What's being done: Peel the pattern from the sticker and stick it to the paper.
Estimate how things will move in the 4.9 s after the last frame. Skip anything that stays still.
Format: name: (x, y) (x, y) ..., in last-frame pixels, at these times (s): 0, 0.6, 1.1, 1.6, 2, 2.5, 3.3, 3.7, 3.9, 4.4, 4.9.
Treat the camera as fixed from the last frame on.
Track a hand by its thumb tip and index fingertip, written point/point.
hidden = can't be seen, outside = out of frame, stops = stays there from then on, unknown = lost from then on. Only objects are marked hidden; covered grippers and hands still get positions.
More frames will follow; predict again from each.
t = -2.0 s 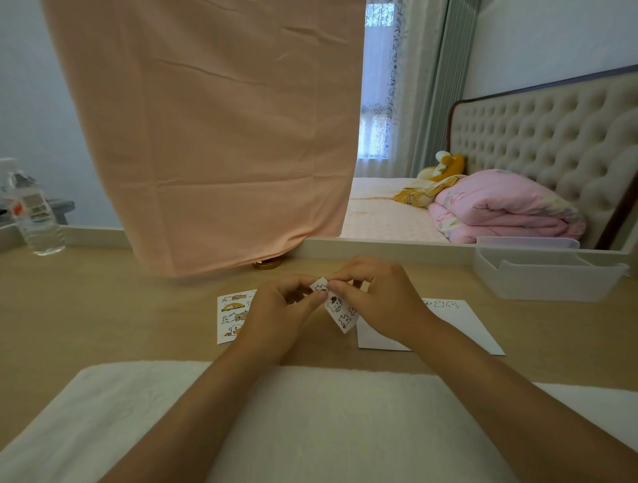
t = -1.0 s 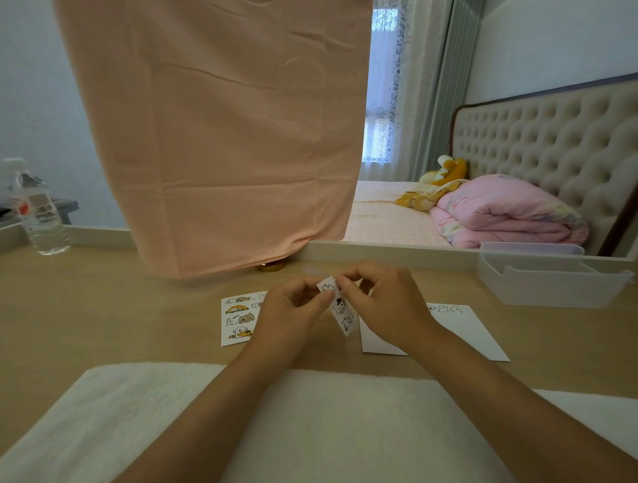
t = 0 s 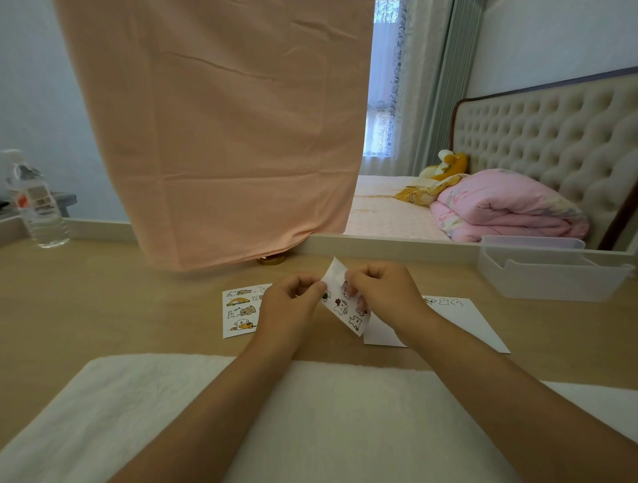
small cartoon sticker sheet: (343, 298) (341, 303) (339, 311) (341, 307) (332, 283) (336, 284) (332, 272) (326, 318) (346, 318) stops
tiny white cartoon sticker: hidden hidden hidden hidden hidden (334, 279) (334, 284) (333, 293) (336, 291) stops
left hand: (323, 280)/(328, 282) (321, 287)/(333, 279) (322, 288)/(337, 292) (317, 289)/(337, 287) (318, 273)/(326, 267) (321, 279)/(329, 268) (321, 268)/(322, 277) (299, 288)/(299, 287) (325, 280)/(331, 294) (332, 290)/(337, 302) (333, 288)/(340, 303)
right hand: (352, 277)/(346, 293) (350, 276)/(344, 289) (333, 293)/(330, 287) (342, 279)/(340, 282) (336, 277)/(333, 267) (339, 274)/(340, 263) (334, 285)/(333, 271) (339, 290)/(338, 276) (341, 288)/(341, 275) (343, 284)/(336, 273) (346, 287)/(347, 291)

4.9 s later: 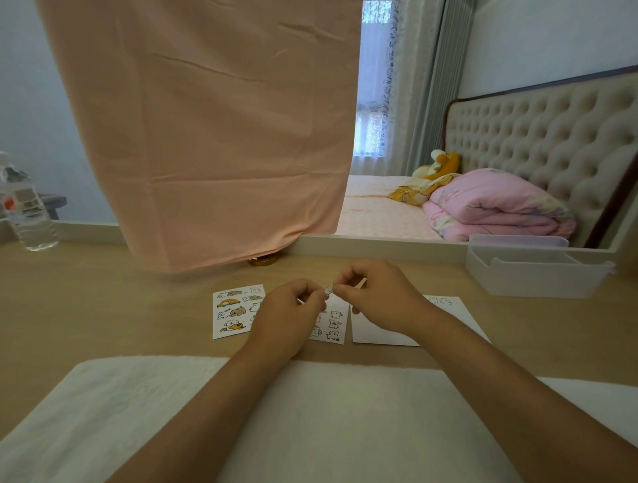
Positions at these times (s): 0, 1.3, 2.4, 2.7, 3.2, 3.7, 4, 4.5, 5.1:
tiny white cartoon sticker: (328, 291) (448, 285) (364, 304) (362, 307) (367, 305) stops
left hand: (321, 288)/(329, 302) (408, 313)/(407, 295) (371, 316)/(366, 292) (372, 316)/(370, 293) (370, 318)/(368, 303) (372, 316)/(367, 305) (380, 318)/(376, 295) (378, 321)/(374, 303) (378, 319)/(377, 302)
right hand: (334, 286)/(335, 290) (446, 286)/(456, 293) (365, 300)/(371, 311) (364, 302)/(373, 311) (372, 294)/(368, 285) (378, 311)/(361, 299) (379, 310)/(363, 297) (381, 309)/(364, 295) (382, 311)/(369, 298)

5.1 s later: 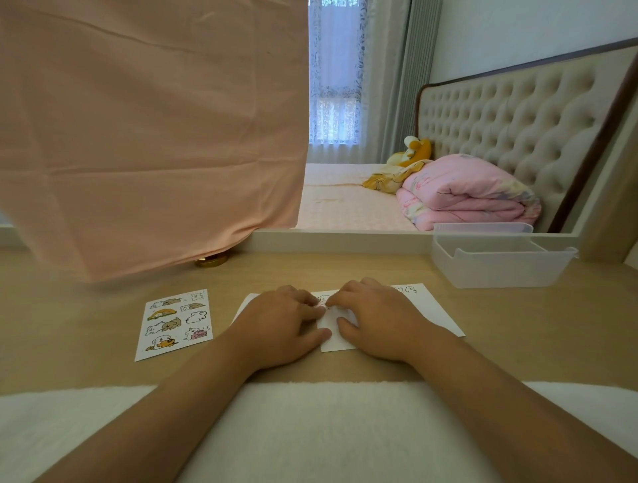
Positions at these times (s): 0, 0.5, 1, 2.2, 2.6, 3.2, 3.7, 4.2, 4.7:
small cartoon sticker sheet: (248, 303) (293, 333) (269, 329) (266, 295) (263, 294) (270, 305) (253, 294) (248, 307) (246, 301)
left hand: (331, 325)/(333, 303) (316, 291)/(321, 287) (271, 340)/(269, 301) (268, 297)/(279, 299) (266, 296)/(277, 298) (270, 296)/(281, 299) (254, 288)/(263, 288) (253, 291)/(264, 295) (259, 292)/(269, 295)
right hand: (337, 314)/(324, 300) (337, 306)/(325, 298) (278, 345)/(280, 302) (282, 300)/(274, 297) (276, 298)/(270, 298) (277, 295)/(270, 302) (267, 286)/(257, 290) (263, 293)/(257, 296) (270, 287)/(260, 299)

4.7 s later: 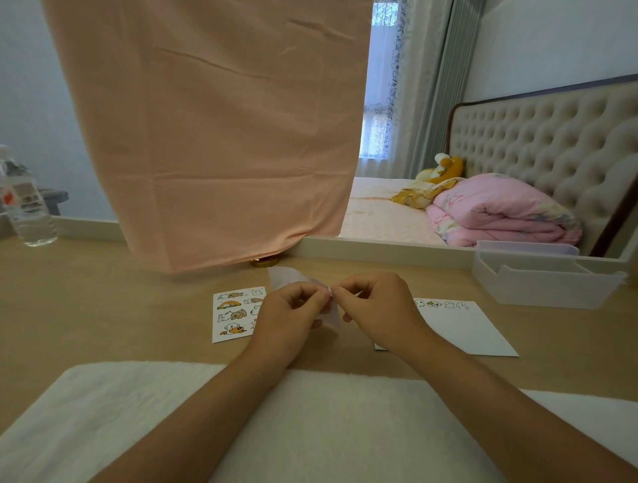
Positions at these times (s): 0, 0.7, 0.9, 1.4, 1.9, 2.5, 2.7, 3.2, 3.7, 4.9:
small cartoon sticker sheet: (321, 296) (299, 284) (303, 278) (308, 278) (313, 281) (328, 300) (328, 293) stops
tiny sticker with dark green spot: hidden hidden hidden (332, 294) (336, 293) (333, 297) (333, 298) (331, 301) (357, 292) (388, 309)
left hand: (325, 290)/(334, 294) (322, 288)/(331, 292) (327, 291)/(334, 292) (325, 293)/(331, 291) (314, 291)/(321, 297) (310, 284)/(309, 293) (324, 287)/(342, 299) (321, 298)/(333, 312) (328, 290)/(341, 298) (386, 318)/(382, 297)
right hand: (334, 286)/(327, 296) (329, 288)/(324, 290) (329, 289)/(328, 289) (335, 287)/(333, 295) (339, 288)/(331, 297) (342, 278)/(347, 282) (335, 286)/(350, 289) (338, 292)/(333, 279) (358, 287)/(357, 291) (387, 301)/(394, 310)

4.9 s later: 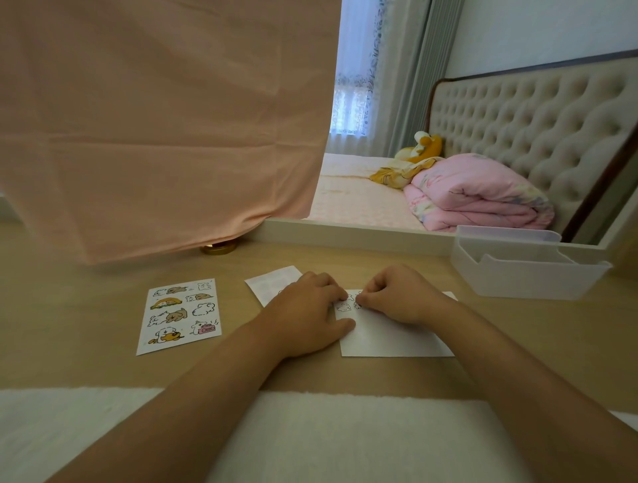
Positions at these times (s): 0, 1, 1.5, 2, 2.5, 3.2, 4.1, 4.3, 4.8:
small cartoon sticker sheet: (275, 286) (275, 286) (275, 286) (275, 286) (275, 286) (326, 307) (314, 303) (323, 294) (301, 286)
left hand: (356, 316)/(352, 291) (356, 318)/(364, 298) (356, 320)/(357, 301) (356, 320)/(362, 303) (359, 322)/(366, 301) (319, 297)/(326, 272) (310, 287)/(281, 288) (298, 274)/(294, 321) (295, 276)/(306, 282)
right hand: (357, 295)/(365, 306) (376, 302)/(355, 299) (376, 306)/(353, 296) (379, 308)/(361, 303) (378, 310)/(360, 304) (356, 302)/(347, 292) (347, 287)/(333, 278) (356, 278)/(343, 264) (325, 290)/(316, 279)

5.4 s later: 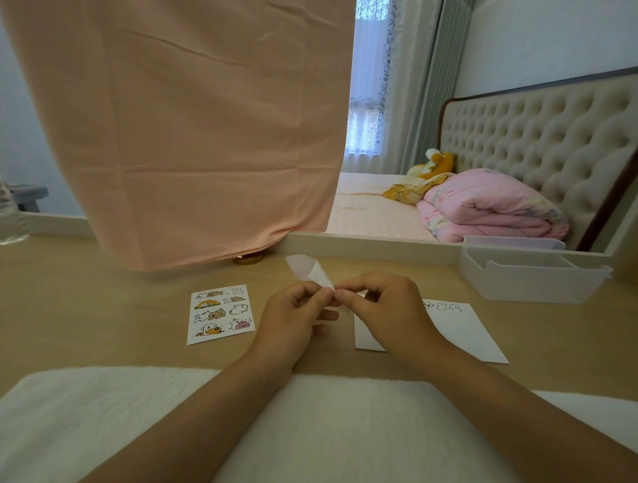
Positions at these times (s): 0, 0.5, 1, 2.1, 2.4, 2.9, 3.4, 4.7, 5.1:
small cartoon sticker sheet: (317, 276) (322, 281) (324, 279) (324, 280) (330, 277) (342, 285) (342, 287) (346, 312) (346, 312)
tiny sticker with dark red spot: hidden hidden hidden hidden (333, 284) (338, 281) (343, 276) (339, 291) (347, 285)
left hand: (328, 287)/(337, 294) (330, 290)/(341, 294) (331, 289)/(333, 297) (328, 288)/(336, 296) (331, 286)/(336, 289) (323, 289)/(341, 273) (318, 280)/(343, 266) (334, 291)/(336, 297) (348, 289)/(343, 278)
right hand: (338, 291)/(330, 286) (340, 291)/(333, 294) (343, 289)/(337, 295) (337, 286)/(330, 286) (340, 289)/(334, 287) (342, 283)/(337, 283) (347, 270)/(344, 279) (347, 295)/(342, 272) (356, 284)/(353, 280)

